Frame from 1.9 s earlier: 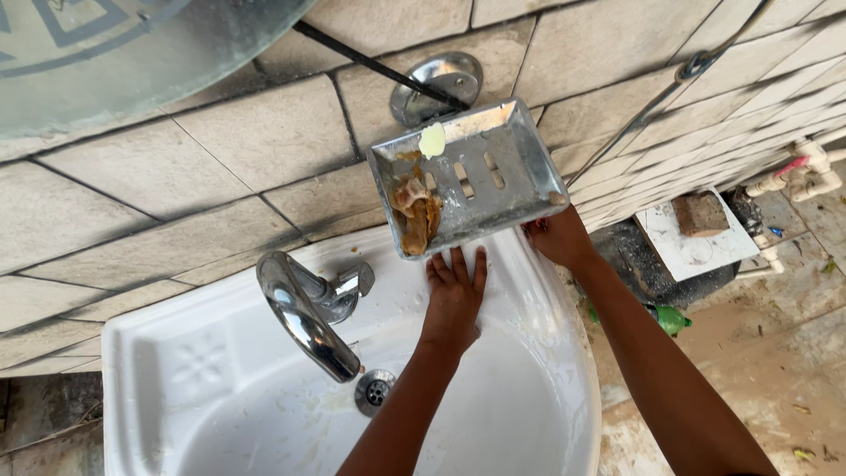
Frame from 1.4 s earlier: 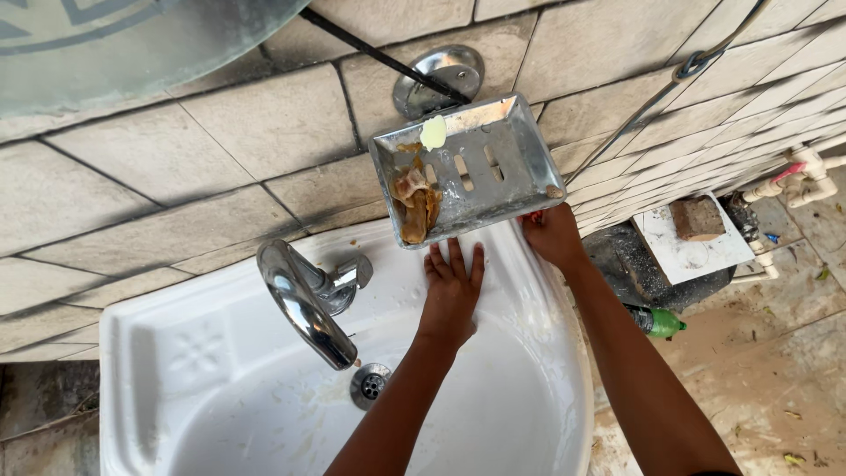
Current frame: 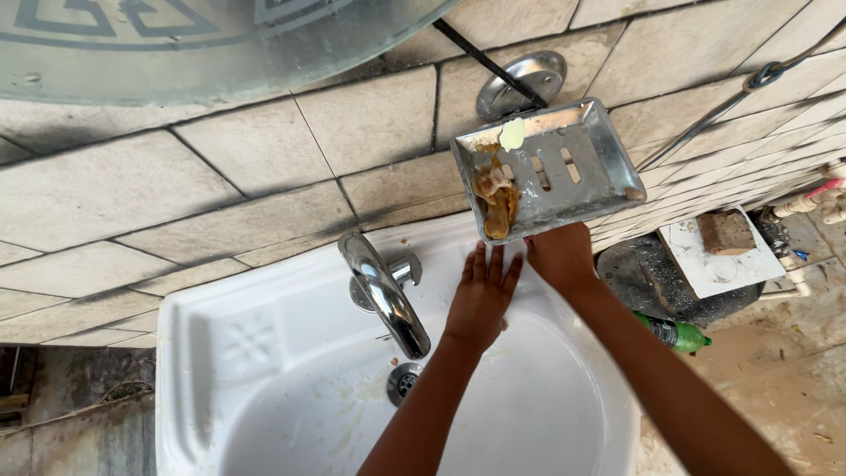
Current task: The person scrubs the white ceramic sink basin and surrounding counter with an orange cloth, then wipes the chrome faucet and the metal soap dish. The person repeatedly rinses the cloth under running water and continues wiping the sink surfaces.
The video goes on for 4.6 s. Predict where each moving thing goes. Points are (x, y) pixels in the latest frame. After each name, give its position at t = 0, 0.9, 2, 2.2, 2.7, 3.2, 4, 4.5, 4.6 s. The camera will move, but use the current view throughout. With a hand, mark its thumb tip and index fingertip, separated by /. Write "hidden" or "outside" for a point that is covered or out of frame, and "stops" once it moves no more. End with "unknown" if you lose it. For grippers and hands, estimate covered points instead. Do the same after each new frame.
orange patterned cloth: hidden hidden hidden hidden hidden (524, 244) (565, 291) (577, 301) (573, 273)
left hand: (499, 318)/(513, 252) (476, 302)/(480, 256) (480, 305)/(482, 255) (482, 304)/(482, 254) (483, 308)/(483, 254) (480, 306)/(483, 254) (489, 321)/(485, 254) (504, 336)/(499, 254) (505, 340)/(498, 258)
right hand: (537, 240)/(535, 234) (530, 308)/(519, 285) (518, 260)/(509, 247) (543, 230)/(539, 216) (518, 264)/(502, 245) (519, 253)/(523, 228) (562, 267)/(574, 256) (570, 283)/(582, 269) (553, 260)/(571, 247)

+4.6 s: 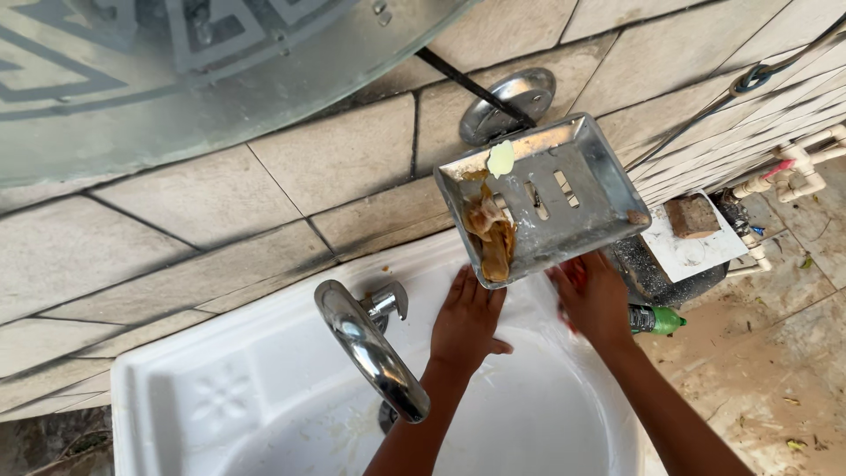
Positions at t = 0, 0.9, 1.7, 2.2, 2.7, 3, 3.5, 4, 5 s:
orange patterned cloth: (572, 283) (581, 306) (563, 265) (570, 288) (583, 304) hidden hidden hidden (579, 273)
right hand: (550, 271)/(568, 255) (562, 310)/(588, 277) (538, 259)/(563, 240) (554, 283)/(580, 268) (561, 295)/(591, 280) (545, 248)/(555, 244) (541, 247)/(557, 242) (551, 247)/(561, 240) (569, 262)/(573, 262)

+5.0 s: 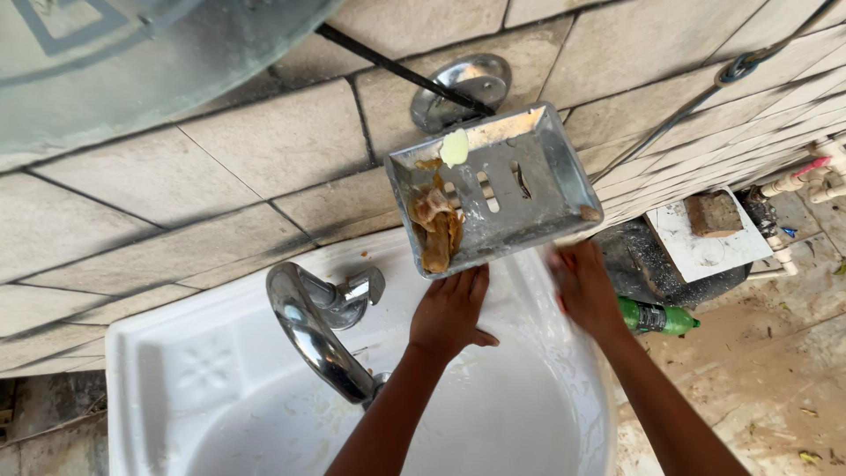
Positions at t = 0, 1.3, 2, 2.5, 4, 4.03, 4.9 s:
orange patterned cloth: (560, 271) hidden (474, 302) (472, 278) (442, 271) (435, 277) (464, 292)
left hand: (493, 347)/(477, 263) (454, 333)/(429, 266) (383, 342)/(390, 322) (389, 334)/(392, 314) (408, 318)/(405, 294) (408, 319)/(405, 294) (409, 318)/(401, 288)
right hand: (551, 260)/(555, 260) (496, 256)/(498, 239) (483, 325)/(470, 289) (481, 301)/(478, 261) (454, 293)/(445, 259) (453, 303)/(442, 268) (477, 316)/(464, 279)

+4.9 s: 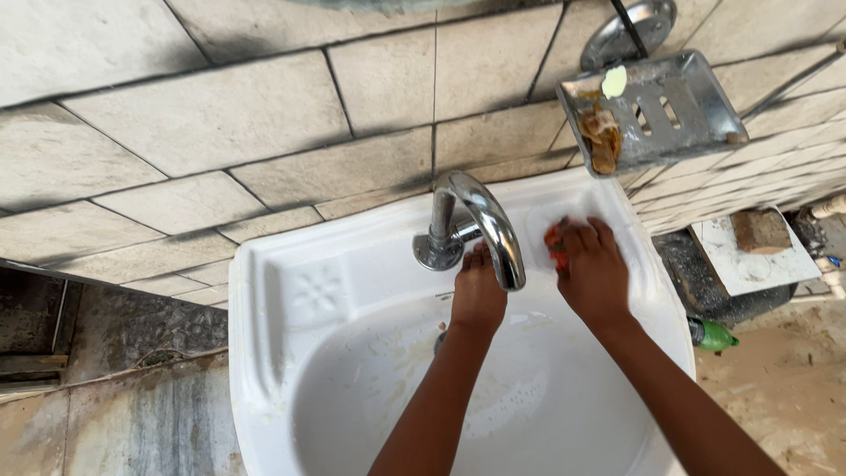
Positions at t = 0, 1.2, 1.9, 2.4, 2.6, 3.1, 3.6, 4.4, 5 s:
orange patterned cloth: (558, 246) hidden (551, 280) (558, 264) (543, 234) (535, 243) (490, 258) (514, 277) (531, 292)
left hand: (492, 275)/(487, 246) (495, 274)/(497, 251) (499, 272)/(498, 250) (502, 277)/(495, 248) (497, 277)/(493, 244) (494, 273)/(489, 246) (464, 293)/(472, 274) (438, 295)/(444, 285) (467, 291)/(466, 273)
right hand: (567, 270)/(561, 233) (541, 265)/(537, 240) (562, 285)/(547, 254) (569, 287)/(556, 252) (547, 247)/(538, 220) (541, 254)/(532, 225) (504, 274)/(496, 254) (509, 257)/(501, 239) (537, 293)/(523, 265)

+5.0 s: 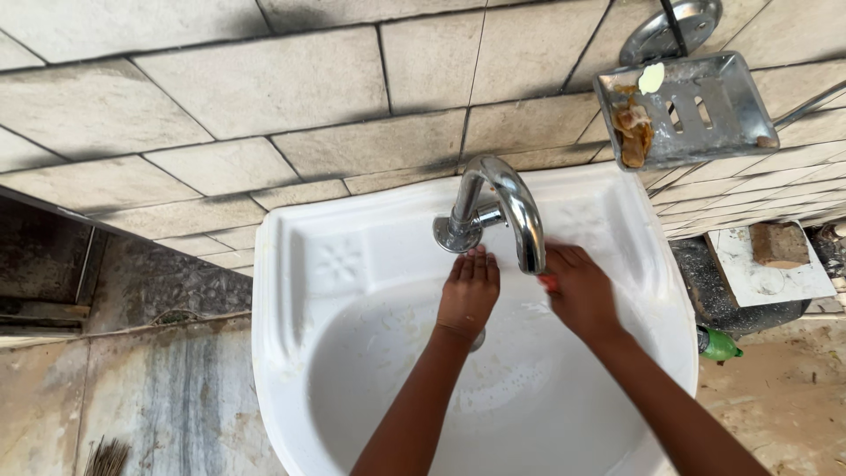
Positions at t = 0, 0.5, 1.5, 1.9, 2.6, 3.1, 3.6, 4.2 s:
orange patterned cloth: (549, 279) (579, 272) (585, 233) (588, 248) (562, 261) (566, 247) (569, 259) (563, 258)
left hand: (485, 274)/(485, 256) (504, 262)/(502, 242) (507, 266)/(506, 242) (507, 266)/(507, 241) (509, 268)/(508, 241) (511, 268)/(510, 241) stops
right hand: (554, 281)/(543, 253) (588, 284)/(573, 260) (585, 247)/(577, 223) (585, 249)/(575, 231) (568, 278)/(552, 244) (579, 261)/(571, 233) (580, 275)/(571, 248) (569, 264)/(560, 238)

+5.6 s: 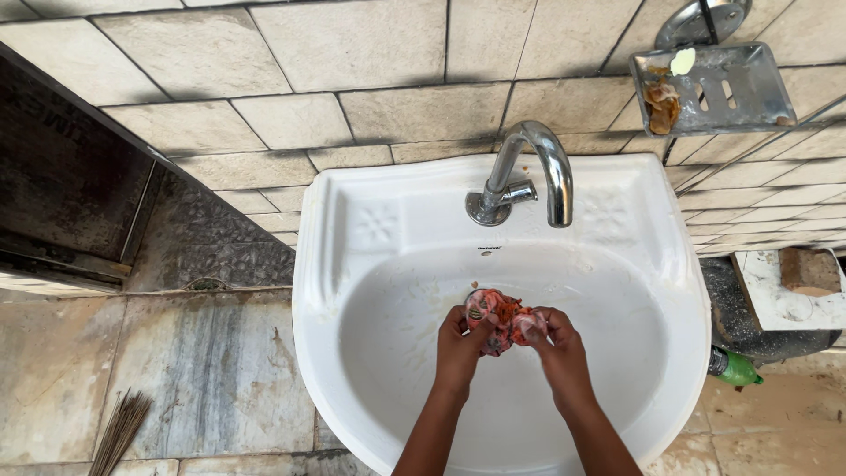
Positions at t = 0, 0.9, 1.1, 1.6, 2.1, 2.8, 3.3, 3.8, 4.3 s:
orange patterned cloth: (501, 321) (673, 307) (678, 295) (673, 283) (667, 281) (667, 285) (662, 280) (671, 288) (680, 296)
left hand: (493, 316)/(488, 314) (631, 460)/(619, 377) (630, 458)/(619, 378) (631, 453)/(620, 374) (605, 462)/(600, 378) (472, 314)/(452, 269) (510, 247)/(460, 188) (503, 248)/(459, 187) (661, 391)/(619, 328)
right hand: (525, 321)/(522, 316) (658, 313)/(664, 283) (668, 296)/(702, 266) (648, 294)/(702, 270) (653, 291)/(697, 264) (658, 302)/(695, 272) (654, 296)/(693, 267) (662, 296)/(702, 267) (670, 312)/(704, 279)

